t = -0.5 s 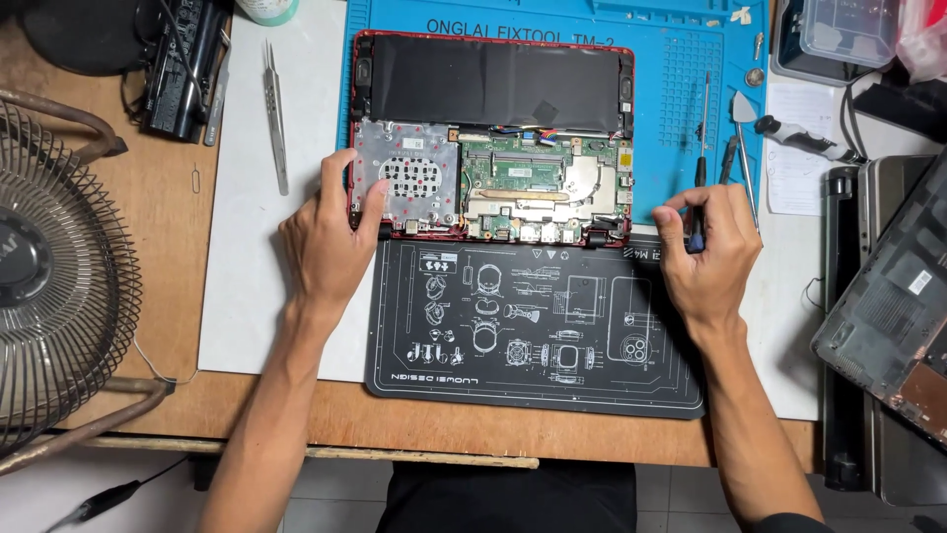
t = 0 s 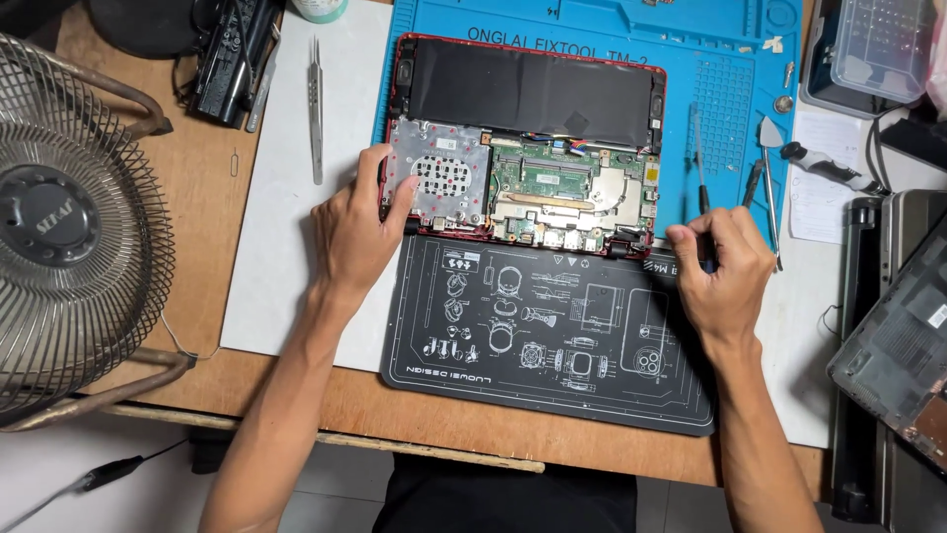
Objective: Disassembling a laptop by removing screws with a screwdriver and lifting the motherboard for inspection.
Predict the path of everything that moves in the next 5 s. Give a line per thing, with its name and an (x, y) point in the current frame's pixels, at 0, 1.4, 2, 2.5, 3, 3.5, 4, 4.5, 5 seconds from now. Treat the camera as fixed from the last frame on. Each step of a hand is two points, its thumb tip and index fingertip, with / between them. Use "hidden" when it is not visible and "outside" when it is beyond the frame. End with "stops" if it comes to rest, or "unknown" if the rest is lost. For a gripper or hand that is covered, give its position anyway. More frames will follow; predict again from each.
screwdriver with dark blue handle: (703, 188) (714, 179) (719, 176) (699, 183) (695, 183) (696, 188) (688, 182) stops
right hand: (670, 221)/(689, 240) (691, 232)/(682, 235) (687, 232)/(678, 232) (675, 226)/(668, 229) (677, 227)/(665, 229) (681, 230)/(662, 230) (679, 215)/(678, 214) (690, 231)/(642, 229) (684, 237)/(648, 225)

